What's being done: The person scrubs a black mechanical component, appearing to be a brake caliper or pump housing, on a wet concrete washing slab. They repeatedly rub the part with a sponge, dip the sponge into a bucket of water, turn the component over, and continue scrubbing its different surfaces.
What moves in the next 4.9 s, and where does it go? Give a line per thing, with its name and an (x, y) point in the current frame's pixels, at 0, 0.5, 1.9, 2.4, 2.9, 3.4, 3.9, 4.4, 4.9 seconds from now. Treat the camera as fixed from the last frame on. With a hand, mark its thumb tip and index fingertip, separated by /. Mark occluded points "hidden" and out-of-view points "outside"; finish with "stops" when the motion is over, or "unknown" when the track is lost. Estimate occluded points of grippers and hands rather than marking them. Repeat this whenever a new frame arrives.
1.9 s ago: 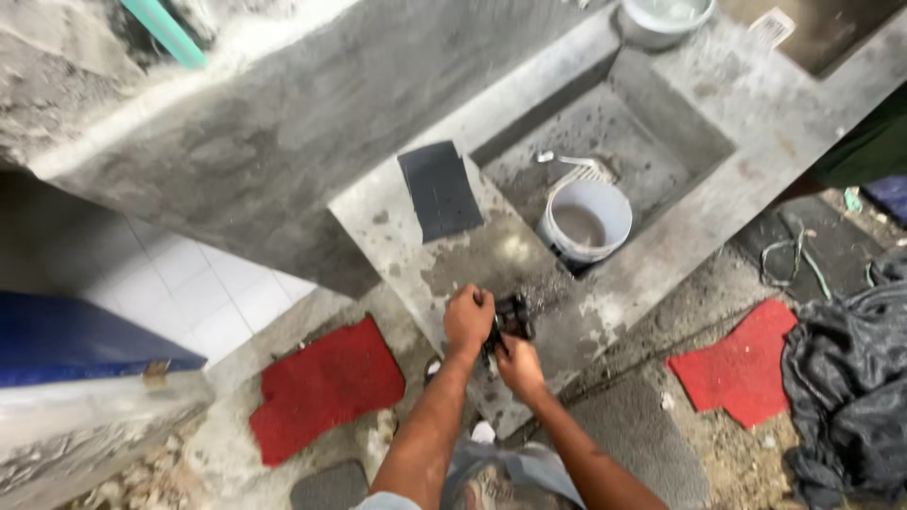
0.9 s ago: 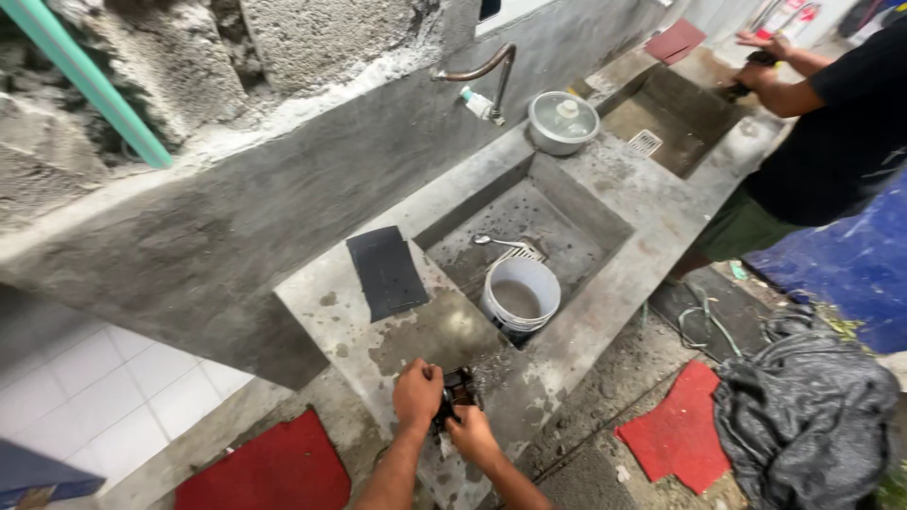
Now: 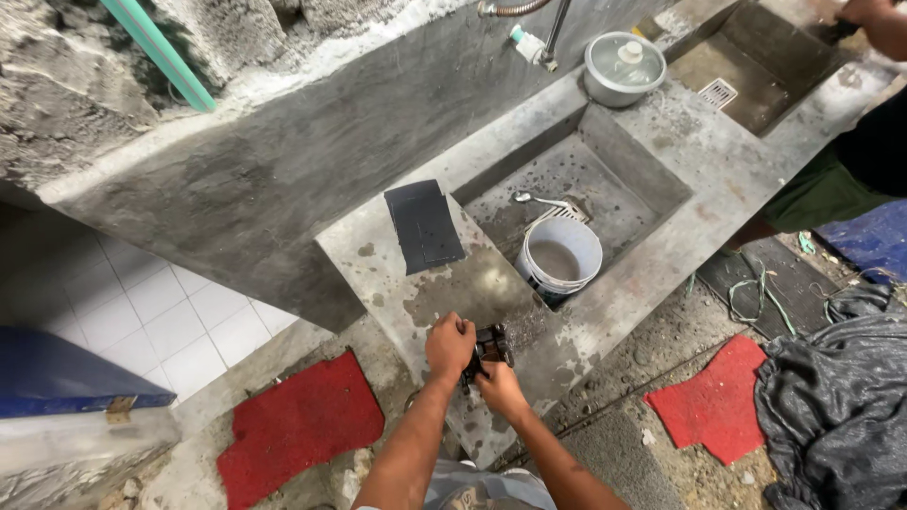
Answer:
black metal brake caliper: (486, 348) (483, 353) (480, 367) stops
small black abrasive pad: (480, 370) (475, 376) (474, 391) (474, 395) (471, 398) (475, 397) (490, 397) (477, 394) (478, 391)
left hand: (468, 320)/(460, 330) (464, 324)/(454, 336) (460, 340)/(451, 352) (459, 345)/(450, 356) (455, 346)/(447, 357) (458, 346)/(448, 361) (458, 343)/(448, 355) stops
right hand: (474, 372)/(476, 372) (472, 378)/(472, 375) (467, 392)/(467, 390) (463, 397)/(463, 401) (462, 399)/(464, 404) (467, 400)/(461, 394) (476, 395)/(476, 404) (470, 394)/(465, 385) (472, 392)/(473, 389)

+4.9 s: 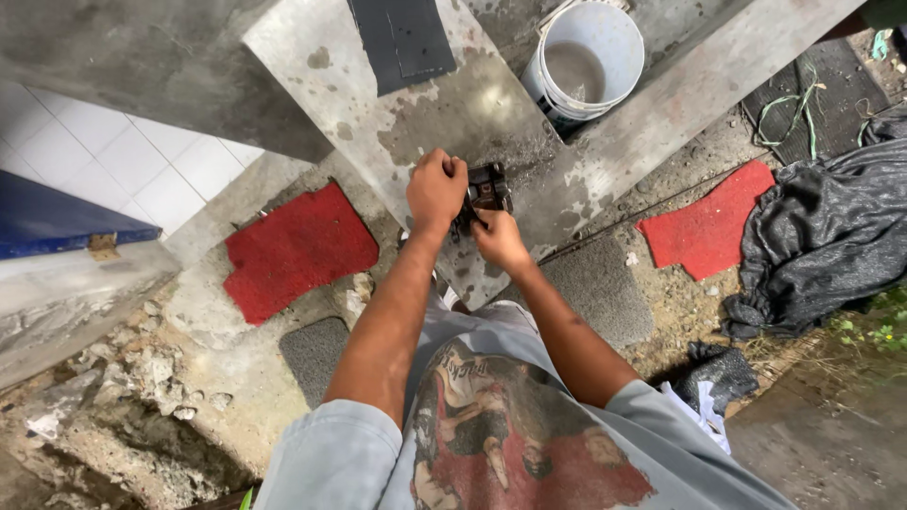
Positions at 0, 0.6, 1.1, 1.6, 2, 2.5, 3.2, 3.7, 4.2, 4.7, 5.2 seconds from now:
black metal brake caliper: (482, 191) (482, 188) (482, 189) (484, 191) (486, 188) (485, 187) (483, 190) (482, 194) (479, 189) (466, 192) (467, 171)
small black abrasive pad: (479, 218) (479, 216) (477, 218) (515, 203) (485, 212) (490, 216) (482, 230) (560, 278) (560, 251) (553, 230) (560, 195)
left hand: (457, 158)/(446, 174) (456, 157)/(447, 172) (456, 156)/(446, 171) (460, 155)/(451, 168) (461, 155)/(451, 170) (461, 156)/(452, 170) (460, 156)/(449, 170) (468, 158)/(452, 166) (477, 201)/(438, 166) (465, 191)/(439, 127) (496, 180)/(449, 146)
right hand: (472, 219)/(473, 215) (472, 217)/(474, 219) (469, 216)/(470, 211) (513, 211)/(509, 213) (474, 244)/(493, 191) (495, 259)/(497, 194) (487, 254)/(484, 203) (559, 292)/(552, 259) (557, 260)/(561, 249) (548, 239)/(547, 237) (559, 198)/(560, 183)

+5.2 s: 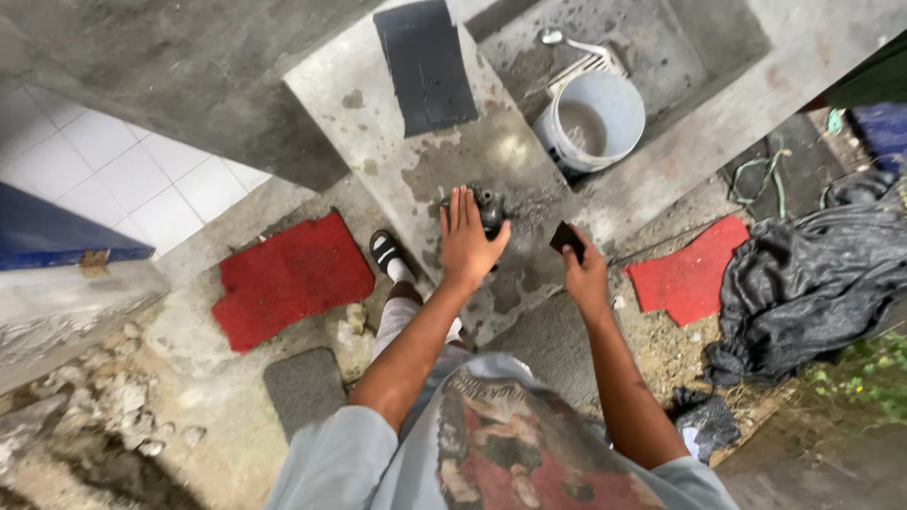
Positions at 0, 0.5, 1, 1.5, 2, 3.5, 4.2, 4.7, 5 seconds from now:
small black abrasive pad: (567, 241) (597, 112) (594, 128) (591, 146) (542, 193) (599, 125) (537, 187) (545, 196) (560, 226)
left hand: (509, 224)/(467, 190) (502, 233)/(488, 188) (499, 226)/(486, 187) (510, 238)/(496, 196) (520, 215)/(519, 193) (527, 221)/(514, 197) (523, 213)/(510, 192) (523, 213)/(510, 192) (473, 197)/(468, 187)
right hand: (566, 244)/(567, 230) (589, 97)/(597, 81) (563, 132)/(566, 128) (594, 134)/(584, 132) (543, 194)/(534, 184) (591, 107)/(586, 113) (537, 188)/(526, 181) (546, 197)/(541, 194) (560, 226)/(557, 213)

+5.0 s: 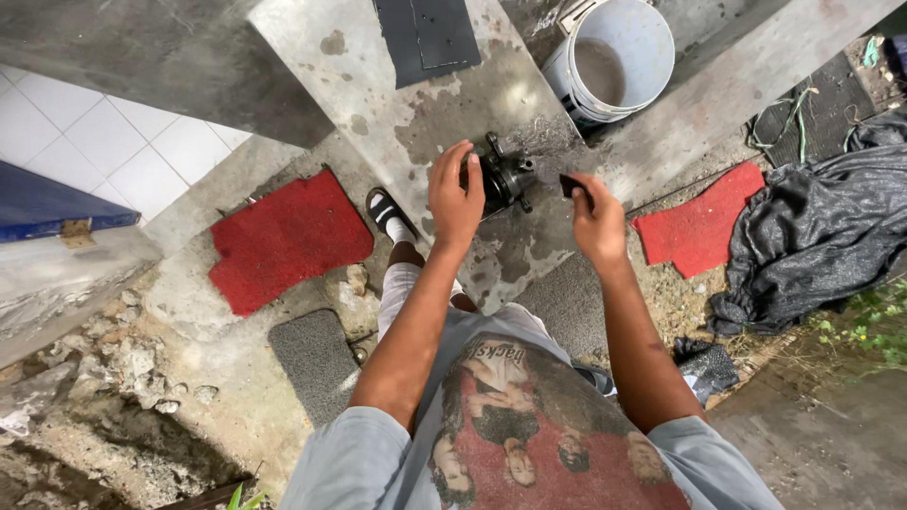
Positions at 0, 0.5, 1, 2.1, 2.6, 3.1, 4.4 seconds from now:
left hand: (477, 159)/(471, 146) (471, 180)/(469, 154) (476, 185)/(475, 157) (474, 183)/(476, 156) (475, 182)/(475, 154) (474, 181)/(476, 154) (473, 173)/(483, 157)
right hand: (574, 189)/(571, 174) (534, 199)/(533, 152) (537, 207)/(534, 151) (529, 215)/(533, 157) (532, 207)/(534, 151) (548, 218)/(539, 193) (533, 231)/(529, 188)

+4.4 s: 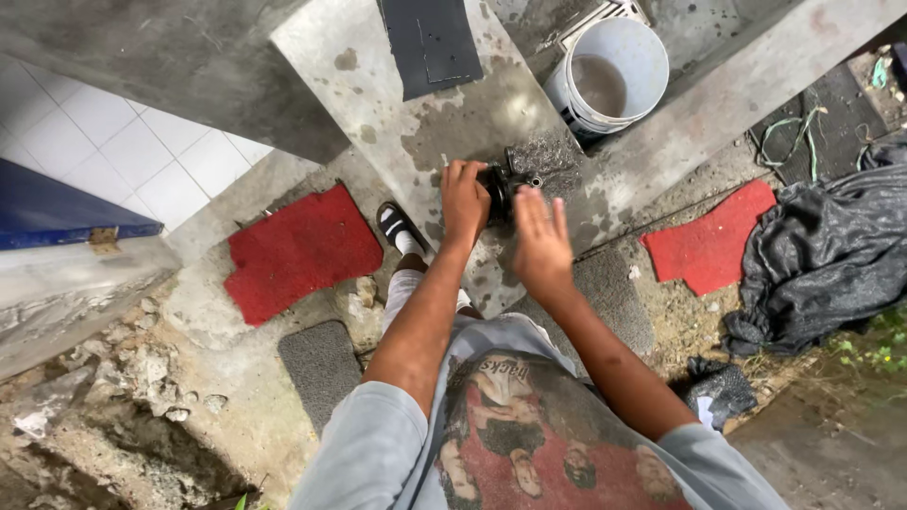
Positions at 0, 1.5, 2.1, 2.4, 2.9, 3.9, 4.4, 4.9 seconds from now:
black metal brake caliper: (502, 191) (487, 176) (490, 180) (497, 182) (497, 179) (494, 184) (494, 187) (494, 193)
right hand: (531, 237)/(526, 195) (495, 187)/(503, 166) (495, 204)/(497, 178) (491, 215)/(495, 170) (495, 202)/(502, 161) (492, 203)/(493, 162) (495, 215)/(488, 171) (502, 235)/(495, 191)

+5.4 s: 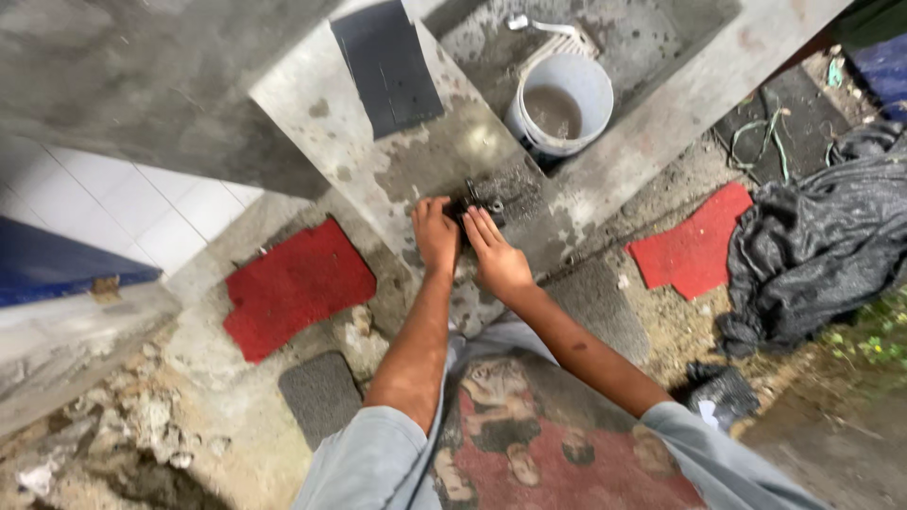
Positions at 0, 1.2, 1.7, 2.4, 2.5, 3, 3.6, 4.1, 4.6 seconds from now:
right hand: (487, 255)/(470, 215) (467, 223)/(458, 190) (462, 229)/(458, 201) (464, 222)/(465, 186) (468, 230)/(464, 194) (483, 253)/(467, 216) (490, 265)/(471, 223) (473, 244)/(465, 207) (476, 244)/(465, 208)

